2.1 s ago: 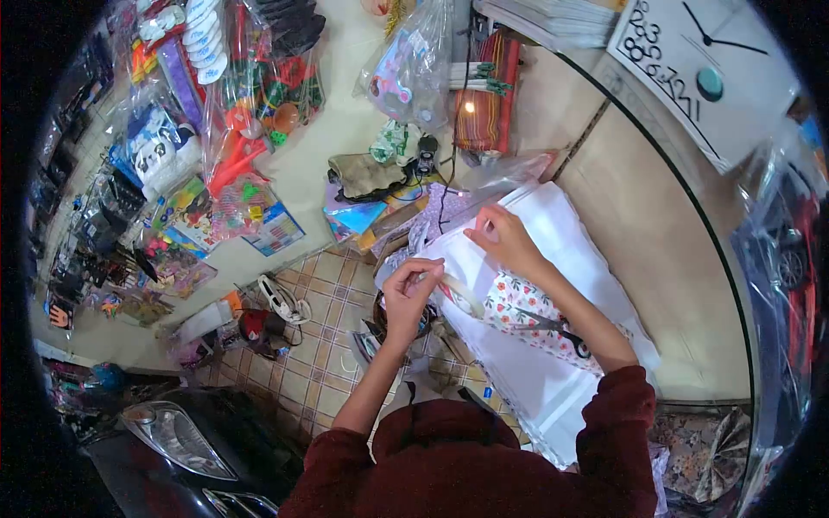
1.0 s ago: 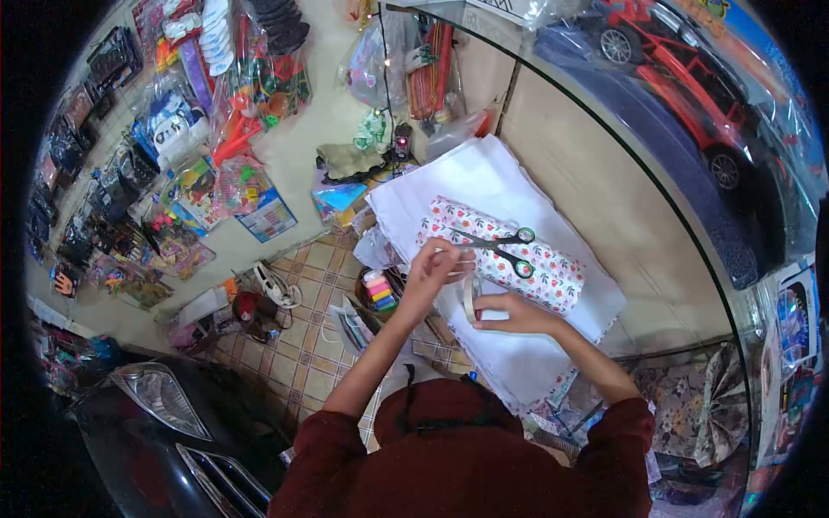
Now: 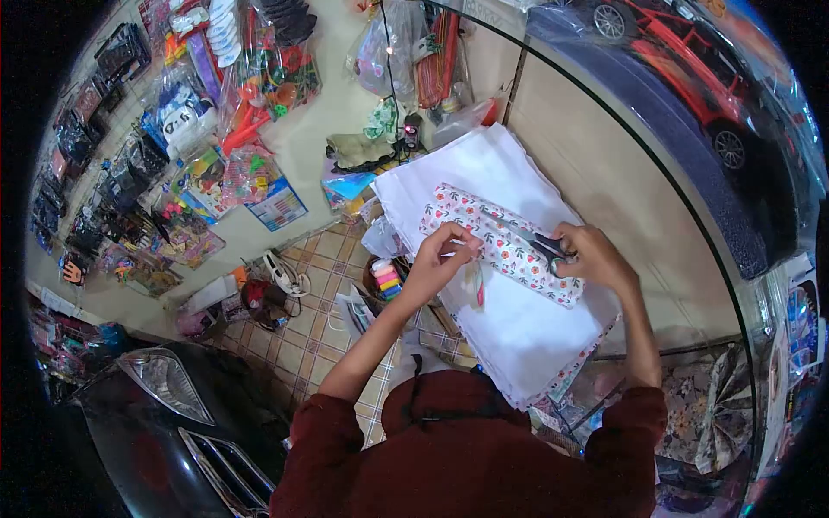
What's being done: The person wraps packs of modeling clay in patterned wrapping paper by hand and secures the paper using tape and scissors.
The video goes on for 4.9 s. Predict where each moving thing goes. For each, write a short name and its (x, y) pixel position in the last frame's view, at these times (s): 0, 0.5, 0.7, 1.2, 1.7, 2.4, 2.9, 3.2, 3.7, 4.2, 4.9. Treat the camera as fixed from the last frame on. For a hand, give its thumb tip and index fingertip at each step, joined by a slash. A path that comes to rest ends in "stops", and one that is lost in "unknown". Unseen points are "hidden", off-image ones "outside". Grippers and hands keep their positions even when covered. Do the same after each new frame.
black and green scissors: (534, 241) (524, 256) (516, 253) (513, 257) (516, 257) (510, 259) (500, 257) (493, 228) (488, 181) stops
roll of clear tape: (475, 284) (478, 266) (474, 263) (476, 269) (483, 280) (475, 269) (471, 262) (468, 268) (446, 151) (455, 156) (453, 161)
left hand: (474, 247)/(472, 244) (478, 239)/(476, 236) (479, 239)/(476, 237) (485, 234)/(483, 234) (483, 226)/(482, 227) (427, 258)/(430, 259) (461, 273)/(464, 274) (454, 259)/(457, 262) (430, 140)/(434, 143) (443, 156)/(445, 154) (431, 199)/(431, 197)
right hand: (562, 278)/(556, 243) (564, 285)/(545, 243) (558, 279)/(537, 239) (551, 277)/(531, 245) (553, 276)/(537, 248) (543, 280)/(530, 257) (525, 279)/(516, 263) (519, 253)/(509, 227) (506, 189)/(506, 177) (479, 174)/(483, 167) (448, 186)/(430, 205)

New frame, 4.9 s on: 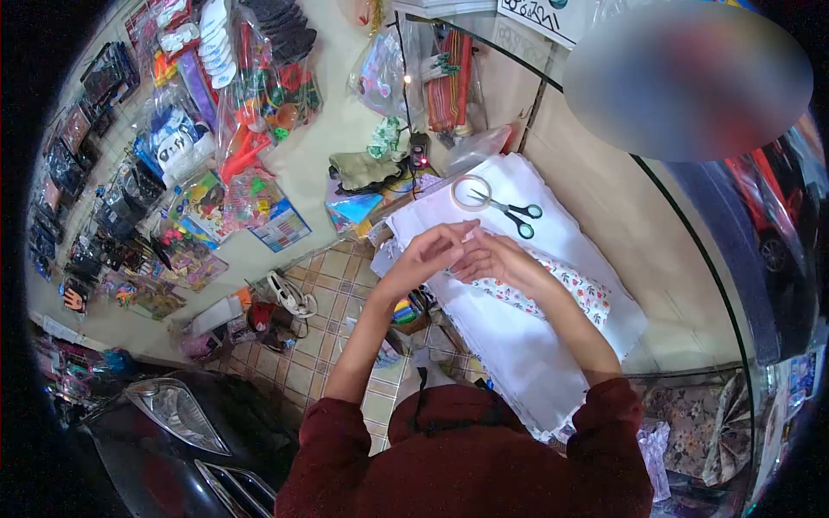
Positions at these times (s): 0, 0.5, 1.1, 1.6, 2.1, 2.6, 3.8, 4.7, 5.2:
floral paper-wrapped package: (536, 282) (536, 282) (536, 282) (536, 282) (529, 281) (529, 265) (521, 289) (503, 299) (504, 302)
left hand: (461, 253)/(461, 250) (470, 323)/(469, 315) (485, 342)/(490, 334) (487, 351)/(499, 343) (447, 331)/(451, 302) (492, 330)/(479, 295) (506, 315)/(515, 273) (497, 329)/(502, 279) (495, 329)/(496, 283)
right hand: (476, 235)/(457, 253) (486, 300)/(480, 291) (510, 325)/(509, 315) (512, 331)/(511, 321) (519, 319)/(534, 272) (534, 300)/(530, 243) (529, 314)/(528, 268) (511, 329)/(502, 289) (509, 328)/(513, 279)

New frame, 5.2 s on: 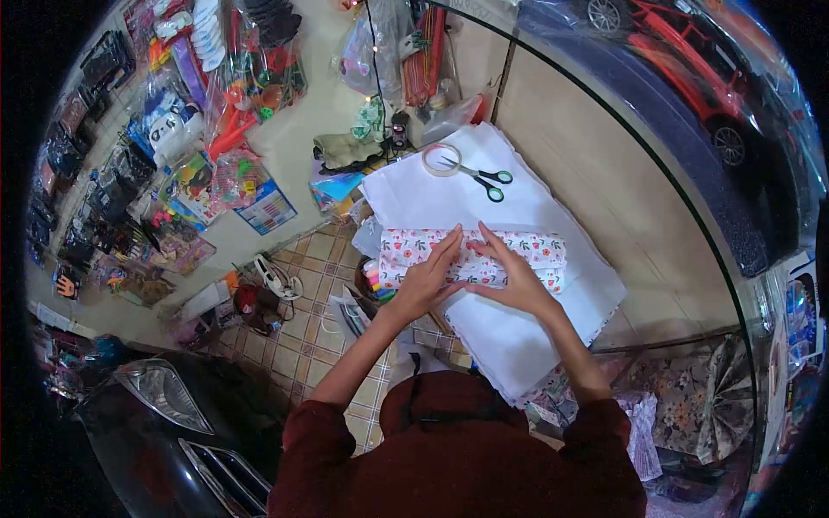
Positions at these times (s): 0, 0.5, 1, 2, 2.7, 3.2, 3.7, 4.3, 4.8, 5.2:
left hand: (463, 285)/(460, 234) (462, 284)/(459, 234) (462, 286)/(461, 242) (465, 284)/(476, 254) (461, 282)/(468, 261) (467, 290)/(452, 245) (478, 280)/(460, 253) (468, 272)/(458, 267) stops
right hand: (474, 280)/(477, 231) (456, 257)/(468, 223) (479, 247)/(479, 241) (491, 286)/(493, 234) (487, 282)/(501, 232) (489, 283)/(488, 242) (481, 273)/(477, 260) (481, 264)/(478, 260) (483, 262)/(482, 258) (485, 266)/(491, 265)

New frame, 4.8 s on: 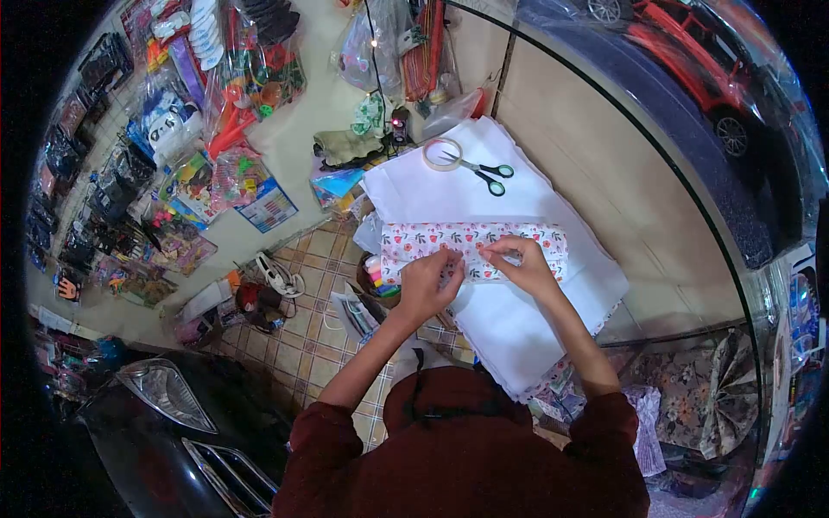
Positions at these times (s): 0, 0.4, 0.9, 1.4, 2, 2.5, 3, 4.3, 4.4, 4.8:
left hand: (461, 266)/(457, 258) (459, 268)/(455, 259) (462, 267)/(453, 267) (461, 269)/(454, 266) (463, 269)/(455, 261) (462, 270)/(449, 253) (449, 269)/(444, 250) (471, 298)/(478, 264) (470, 299)/(478, 264) (446, 295)/(461, 258)
right hand: (485, 256)/(484, 252) (487, 260)/(493, 259) (486, 266)/(496, 265) (485, 266)/(496, 263) (482, 268)/(493, 263) (481, 269)/(495, 265) (480, 271)/(493, 266) (493, 296)/(479, 258) stops

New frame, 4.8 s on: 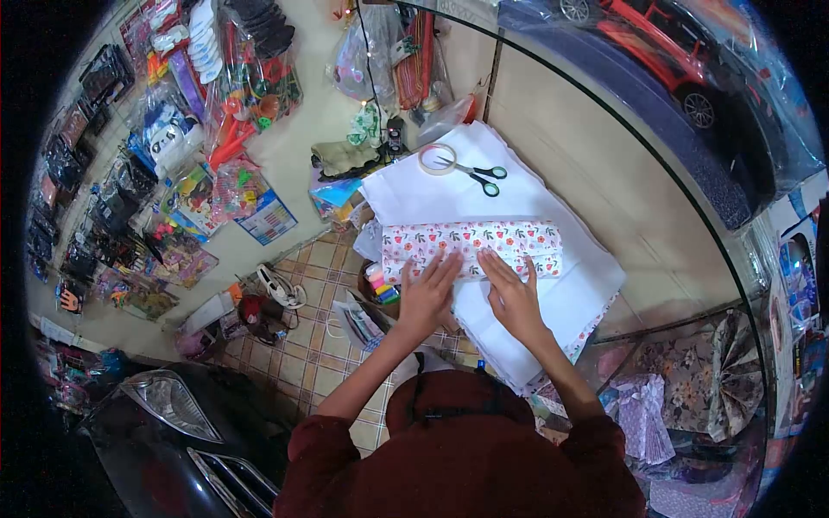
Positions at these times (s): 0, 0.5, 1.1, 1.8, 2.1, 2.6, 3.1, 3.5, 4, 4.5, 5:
left hand: (446, 293)/(459, 255) (376, 277)/(372, 256) (389, 265)/(394, 263) (391, 260)/(401, 263) (402, 261)/(403, 256) (407, 264)/(390, 248) (408, 263)/(383, 243) (408, 264)/(383, 243) (390, 258)/(359, 237) (460, 271)/(459, 243) (459, 266)/(453, 234)
right hand: (497, 289)/(482, 254) (488, 292)/(479, 258) (452, 285)/(432, 253) (445, 290)/(433, 253) (442, 285)/(433, 244) (448, 283)/(445, 239) (515, 250)/(521, 231) (512, 253)/(520, 231) (489, 251)/(492, 222) (461, 188)/(453, 174) (436, 176)/(439, 172)

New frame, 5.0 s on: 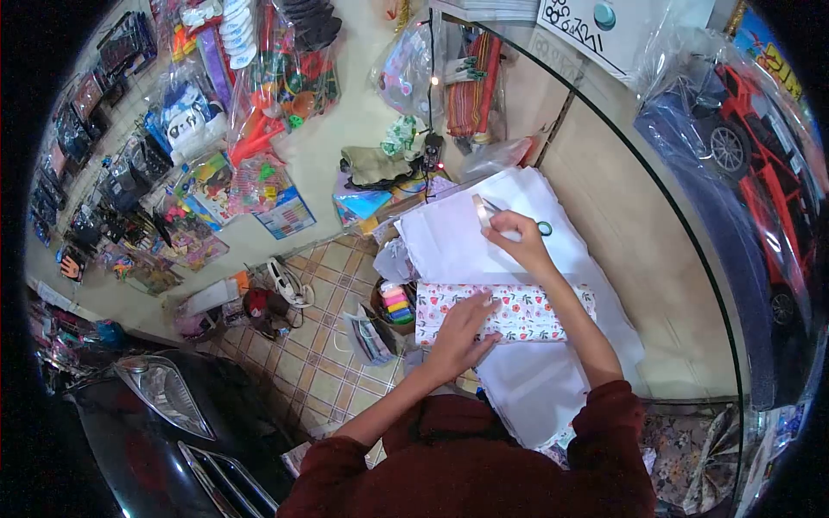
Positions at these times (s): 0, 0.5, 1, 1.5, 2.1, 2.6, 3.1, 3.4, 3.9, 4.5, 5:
roll of clear tape: (483, 215) (488, 294) (469, 319) (502, 339) (492, 354) (475, 338) (449, 317) (447, 322) (463, 326) (463, 336) (458, 347)
left hand: (495, 335)/(495, 303) (476, 322)/(468, 295) (471, 350)/(466, 341) (496, 367)/(496, 357) (497, 390)/(483, 305) (479, 358)/(476, 309) (456, 361)/(434, 281) (449, 348)/(439, 291) (458, 340)/(461, 304) (458, 354)/(469, 316) (460, 367)/(459, 317)
right hand: (486, 233)/(488, 227) (502, 278)/(491, 279) (476, 355)/(476, 314) (508, 351)/(507, 342) (488, 388)/(493, 377) (475, 361)/(458, 348) (453, 353)/(433, 342) (456, 353)/(439, 354) (472, 342)/(447, 333) (471, 351)/(448, 349) (463, 359)/(438, 342)

